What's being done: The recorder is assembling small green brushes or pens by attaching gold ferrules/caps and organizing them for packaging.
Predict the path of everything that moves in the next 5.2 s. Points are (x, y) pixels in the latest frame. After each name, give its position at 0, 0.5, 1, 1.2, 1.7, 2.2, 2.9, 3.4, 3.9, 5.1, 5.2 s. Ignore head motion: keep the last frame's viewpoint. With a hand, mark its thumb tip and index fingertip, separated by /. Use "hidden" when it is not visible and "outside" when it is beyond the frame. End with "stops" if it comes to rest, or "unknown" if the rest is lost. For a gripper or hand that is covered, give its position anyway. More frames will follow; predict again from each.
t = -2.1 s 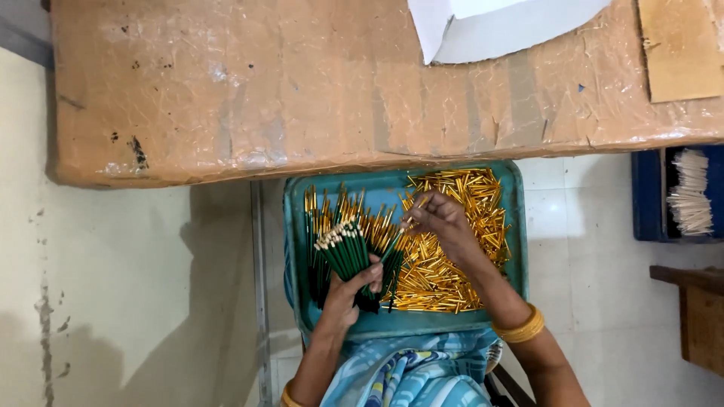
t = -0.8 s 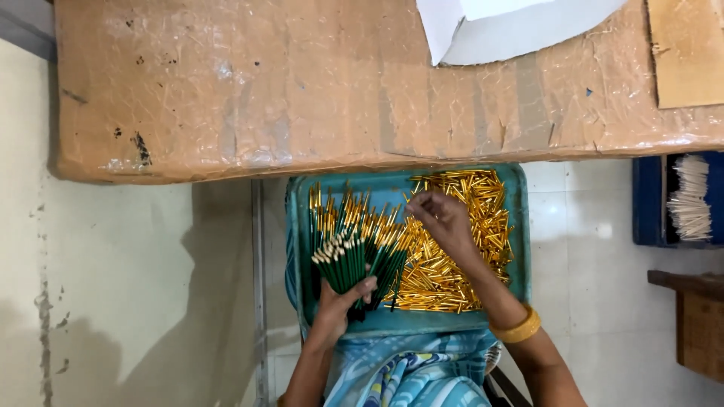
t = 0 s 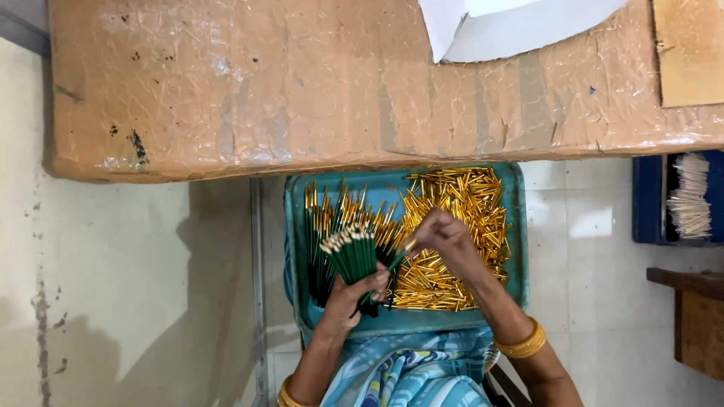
bundle of green brush handles: (354, 259) (354, 284) (343, 262) (349, 258) (378, 289) (340, 267) (354, 259) (355, 278) (353, 253) (344, 259) (346, 257)
green brush handle: hidden hidden (372, 250) (386, 258) hidden hidden hidden hidden hidden hidden hidden
gold ferrule: hidden hidden (404, 198) (405, 231) hidden hidden hidden hidden hidden hidden hidden
green brush handle: hidden hidden hidden hidden hidden (366, 260) (394, 261) hidden hidden hidden hidden
gold ferrule: hidden hidden hidden hidden hidden (408, 191) (415, 234) hidden hidden hidden hidden
left hand: (382, 276)/(381, 273) (358, 300)/(348, 270) (369, 277)/(367, 268) (377, 272)/(377, 265) (377, 300)/(374, 275) (369, 277)/(364, 264) (383, 273)/(382, 267) (373, 285)/(364, 273) (381, 267)/(381, 257) (374, 272)/(368, 256) (376, 270)/(374, 259)
right hand: (420, 230)/(422, 235) (403, 205)/(416, 202) (415, 211)/(411, 208) (419, 219)/(416, 224) (400, 240)/(401, 248) (408, 195)/(406, 188) (423, 224)/(422, 227) (407, 204)/(406, 184) (418, 209)/(414, 209) (407, 208)/(407, 204) (414, 212)/(411, 214)

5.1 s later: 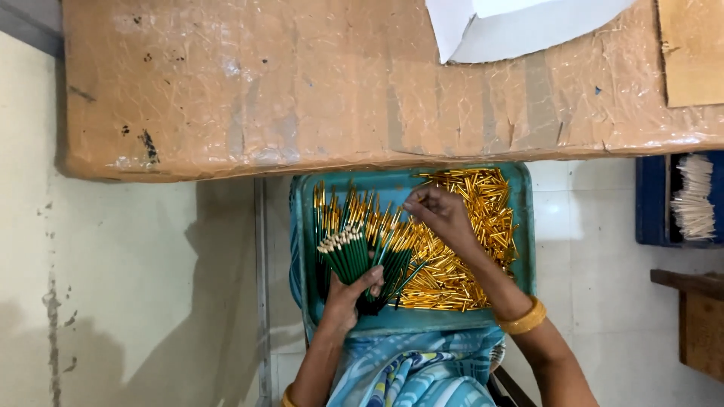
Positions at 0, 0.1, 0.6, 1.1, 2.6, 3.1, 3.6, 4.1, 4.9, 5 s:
bundle of green brush handles: (347, 258) (349, 256) (354, 260) (348, 274) (347, 272) (362, 252) (369, 267) (346, 266) (362, 260) (378, 275)
left hand: (376, 270)/(371, 254) (379, 268)/(376, 258) (386, 270)/(384, 267) (368, 282)/(361, 274) (367, 281)/(363, 277) (387, 266)/(388, 257) (393, 271)/(390, 266) (366, 276)/(361, 272) (388, 269)/(384, 265) (385, 276)/(381, 259)
right hand: (410, 207)/(409, 203) (416, 211)/(413, 213) (417, 225)/(415, 229) (424, 195)/(423, 185) (415, 197)/(406, 184) (425, 211)/(421, 215) (420, 228)/(418, 232) (427, 192)/(415, 177) (413, 231)/(413, 234) (408, 231)/(407, 237)

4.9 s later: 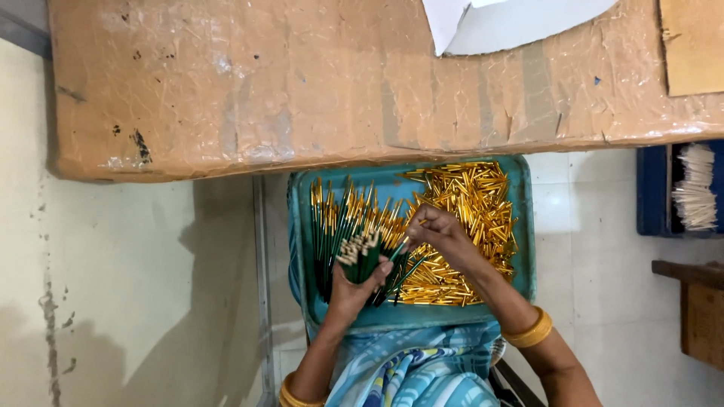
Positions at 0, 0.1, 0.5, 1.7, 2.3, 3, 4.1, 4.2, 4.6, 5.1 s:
bundle of green brush handles: (361, 259) (377, 273) (351, 271) (355, 255) (359, 273) (346, 252) (337, 271) (338, 264) (352, 254) (373, 276)
left hand: (387, 267)/(383, 263) (384, 274)/(379, 257) (370, 280)/(361, 269) (384, 267)/(380, 263) (367, 278)/(357, 260) (374, 265)/(371, 254) (356, 275)/(351, 274) (363, 270)/(360, 269) (376, 264)/(379, 258) (384, 273)/(381, 262)
right hand: (412, 228)/(412, 231) (407, 228)/(406, 235) (421, 188)/(413, 171) (424, 219)/(422, 222) (410, 203)/(405, 193) (414, 206)/(416, 199) (409, 187)/(404, 177) (392, 190)/(393, 185) (418, 211)/(416, 214) (412, 226)/(412, 231)

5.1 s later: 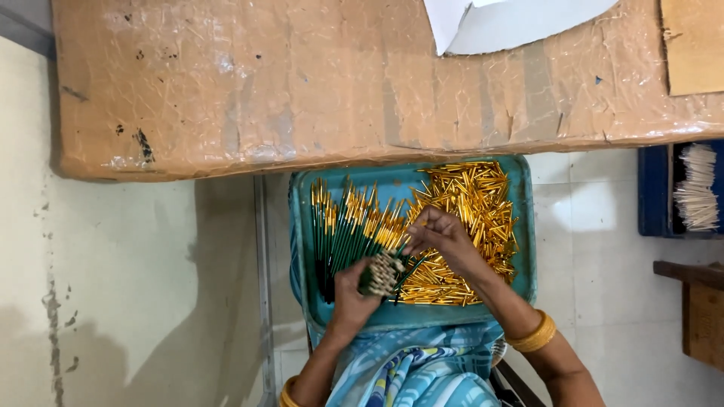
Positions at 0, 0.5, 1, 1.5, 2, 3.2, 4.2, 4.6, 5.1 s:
bundle of green brush handles: (376, 277) (345, 271) (358, 253) (382, 283) (342, 264) (347, 263) (359, 256) (367, 279) (350, 259)
green brush handle: hidden hidden hidden hidden hidden (373, 254) (395, 261) hidden hidden
left hand: (387, 274)/(383, 263) (361, 279)/(354, 271) (385, 266)/(387, 256) (384, 289)/(381, 267) (368, 270)/(368, 269) (371, 271)/(372, 272) (385, 270)/(385, 269) (376, 286)/(367, 271) (378, 270)/(379, 257)
right hand: (415, 228)/(415, 232) (424, 196)/(422, 186) (427, 213)/(426, 215) (409, 231)/(408, 239) (423, 179)/(425, 175) (405, 200)/(406, 198) (416, 233)/(415, 237) (412, 210)/(417, 204) (418, 210)/(415, 210)

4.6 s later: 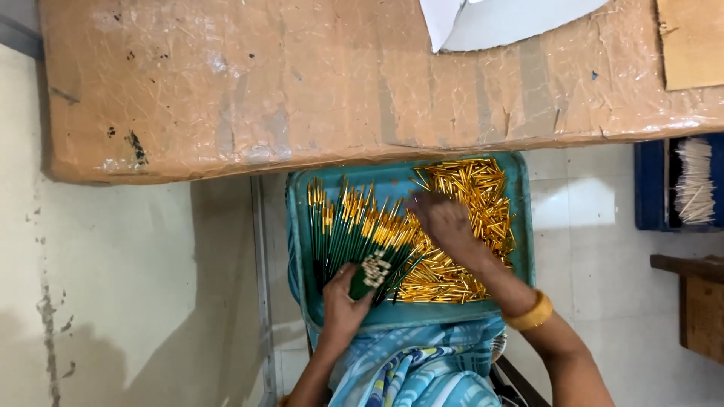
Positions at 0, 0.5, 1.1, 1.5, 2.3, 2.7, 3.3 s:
bundle of green brush handles: (366, 277) (350, 257) (375, 274) (343, 260) (370, 274) (349, 267) (361, 250)
left hand: (376, 283)/(366, 268) (378, 268)/(378, 255) (374, 285)/(368, 263) (368, 271)/(363, 255) (375, 281)/(365, 261) (366, 273)/(366, 266) (386, 262)/(388, 252)
right hand: (411, 206)/(416, 200) (417, 207)/(414, 206) (402, 208)/(411, 205) (411, 184)/(414, 176) (409, 208)/(408, 204) (412, 184)/(414, 173) (426, 210)/(420, 213)

